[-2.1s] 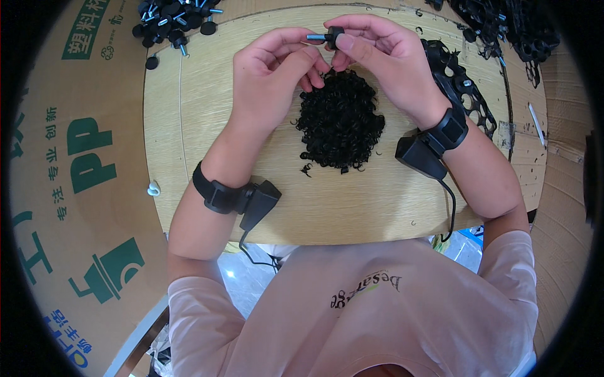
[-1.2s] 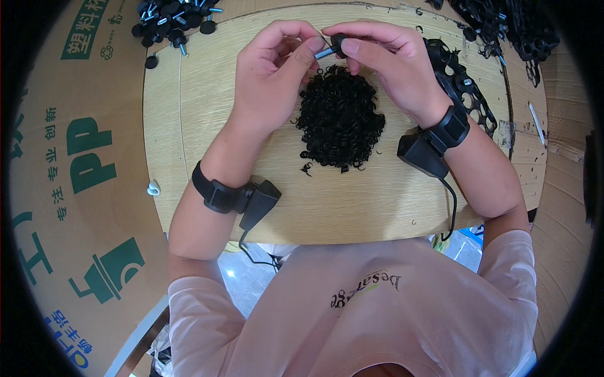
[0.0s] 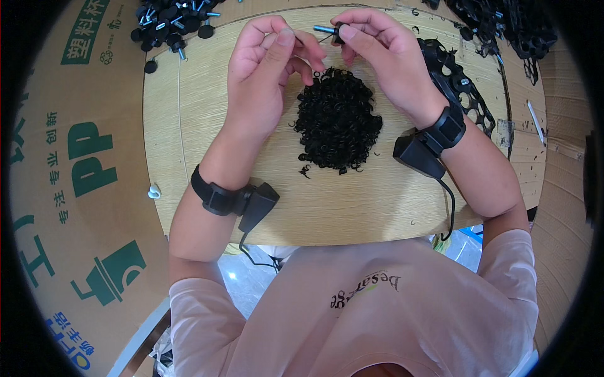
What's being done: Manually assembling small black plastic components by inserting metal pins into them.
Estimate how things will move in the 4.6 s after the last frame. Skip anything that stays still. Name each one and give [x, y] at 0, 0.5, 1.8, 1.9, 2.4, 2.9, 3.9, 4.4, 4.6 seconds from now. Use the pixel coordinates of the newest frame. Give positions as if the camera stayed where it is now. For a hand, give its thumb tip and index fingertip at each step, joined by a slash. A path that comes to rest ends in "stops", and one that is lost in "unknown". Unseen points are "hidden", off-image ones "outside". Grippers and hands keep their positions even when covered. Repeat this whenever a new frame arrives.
black rubber foot with metal pin: [335, 33] [331, 51] [340, 49] [340, 49] [367, 47] [375, 21] [339, 55] hidden hidden
left hand: [288, 33]/[296, 30] [314, 40]/[322, 51] [270, 43]/[256, 66] [260, 45]/[248, 67] [298, 60]/[288, 71] [316, 57]/[331, 43] [326, 63]/[321, 77] [152, 47]/[164, 56] [152, 43]/[162, 54]
right hand: [343, 34]/[333, 23] [337, 58]/[326, 36] [342, 53]/[337, 36] [342, 52]/[337, 37] [369, 37]/[355, 40] [388, 8]/[369, 13] [342, 69]/[329, 45] [345, 41]/[332, 29] [344, 43]/[332, 32]

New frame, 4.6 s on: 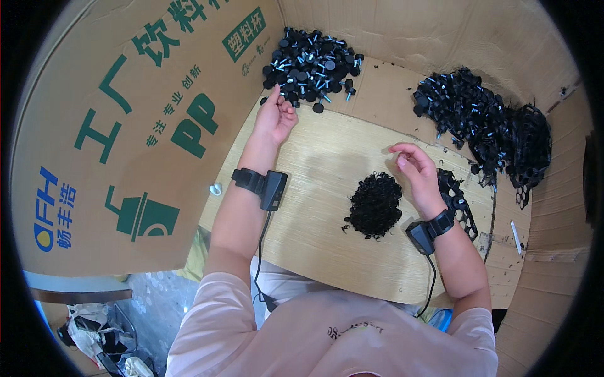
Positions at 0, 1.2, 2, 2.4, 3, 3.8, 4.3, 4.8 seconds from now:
black rubber foot with metal pin: hidden [461, 203] [457, 196] [455, 198] [459, 194] [426, 183] [390, 160] [389, 162]
black perforated rubber sheet: [457, 203] [457, 203] [446, 203] [442, 204] [442, 200] [457, 210] stops
left hand: [276, 86]/[278, 99] [397, 199]/[419, 199] [432, 208]/[442, 204] [429, 209]/[440, 205] [432, 208]/[445, 204] [408, 188]/[418, 170] [375, 163]/[380, 154] [378, 166]/[384, 155]
right hand: [398, 160]/[394, 150] [461, 203]/[461, 194] [456, 199]/[455, 196] [456, 201]/[454, 197] [466, 189]/[460, 189] [420, 194]/[427, 167] [391, 169]/[393, 149] [392, 172]/[397, 153]

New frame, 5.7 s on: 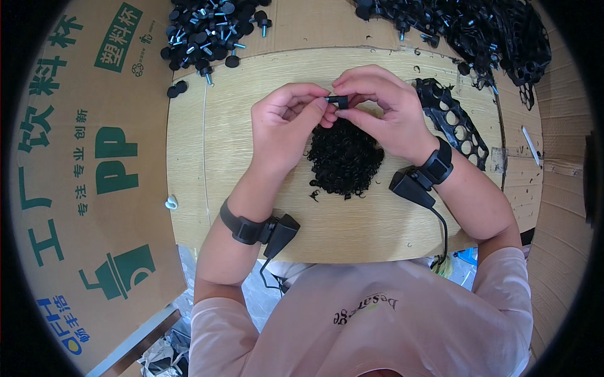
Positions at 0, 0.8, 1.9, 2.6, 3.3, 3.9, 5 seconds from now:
black rubber foot with metal pin: [340, 102] [340, 103] [343, 96] [343, 97] [356, 73] [340, 92] [347, 94]
left hand: [323, 102]/[327, 91] [324, 104]/[326, 92] [327, 95]/[334, 95] [332, 107]/[334, 101] [323, 96]/[320, 91] [267, 69]/[278, 70] [335, 102]/[333, 95]
right hand: [346, 111]/[337, 88] [348, 111]/[339, 97] [347, 109]/[342, 83] [350, 107]/[341, 84] [354, 88]/[355, 65] [343, 103]/[342, 82] [347, 109]/[347, 81]

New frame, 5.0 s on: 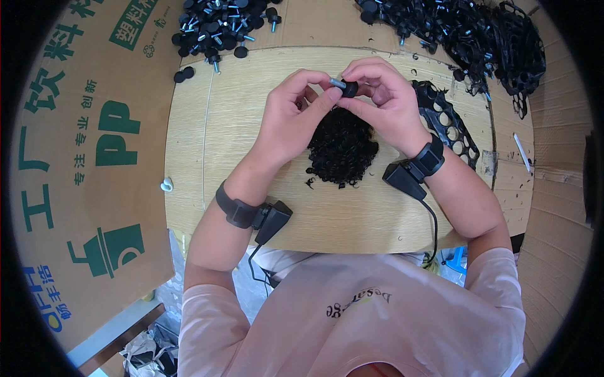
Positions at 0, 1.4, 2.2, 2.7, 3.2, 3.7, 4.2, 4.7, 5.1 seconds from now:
black rubber foot with metal pin: [347, 88] [365, 69] [202, 59] hidden hidden hidden hidden hidden [199, 64]
black perforated rubber sheet: [446, 123] [446, 123] [446, 123] [446, 123] [447, 129] [547, 39] hidden hidden hidden
left hand: [335, 95]/[334, 89] [343, 126]/[346, 116] [197, 57]/[207, 66] [194, 62]/[198, 62] [212, 55]/[216, 60] [227, 59]/[231, 64] stops
right hand: [347, 102]/[349, 75] [373, 67]/[365, 59] [350, 95]/[342, 75] [342, 99]/[335, 88] [444, 124]/[449, 109] unknown

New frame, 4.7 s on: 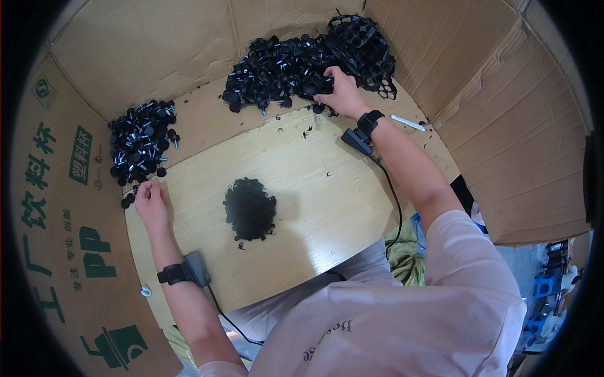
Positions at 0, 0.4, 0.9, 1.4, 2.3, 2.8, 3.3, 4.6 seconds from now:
black rubber sheet studded with metal pins: [321, 87] [328, 81] [333, 40] [232, 88] [232, 141] [225, 151] stops
left hand: [155, 179]/[159, 185] [155, 179]/[159, 184] [158, 178]/[161, 181] [181, 155]/[192, 139] [222, 142]/[218, 131] [214, 158]/[209, 148] [230, 158]/[226, 137] [249, 163]/[249, 147]
right hand: [318, 99]/[329, 74] [333, 83]/[329, 71] [345, 33]/[335, 26] [240, 88]/[222, 80] [262, 150]/[234, 133] [253, 140]/[246, 135] [252, 132]/[251, 130] [254, 136]/[253, 133]

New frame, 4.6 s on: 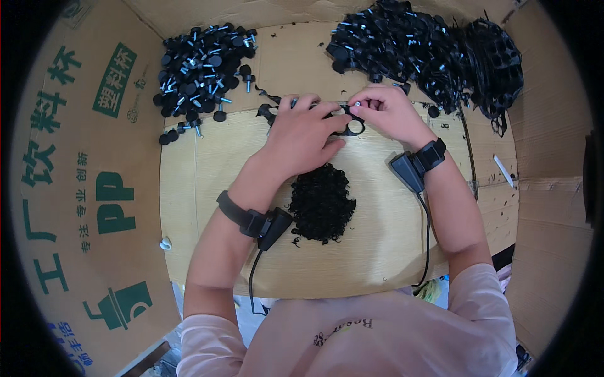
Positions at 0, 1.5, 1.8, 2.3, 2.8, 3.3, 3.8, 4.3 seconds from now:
black rubber sheet studded with metal pins: [319, 115] [295, 118] stops
black rubber foot with metal pin: [356, 107] [330, 142] [321, 131] [316, 138] [318, 142] [316, 145] stops
left hand: [340, 143]/[345, 122] [321, 151]/[320, 138] [309, 138]/[310, 128] [308, 146]/[306, 129] [307, 153]/[307, 135] [307, 151]/[307, 137] stops
right hand: [355, 111]/[354, 106] [319, 155]/[317, 126] [323, 147]/[320, 114] [324, 152]/[317, 124] [323, 157]/[316, 127] [324, 158]/[317, 132] [326, 157]/[315, 132] [325, 155]/[315, 139]

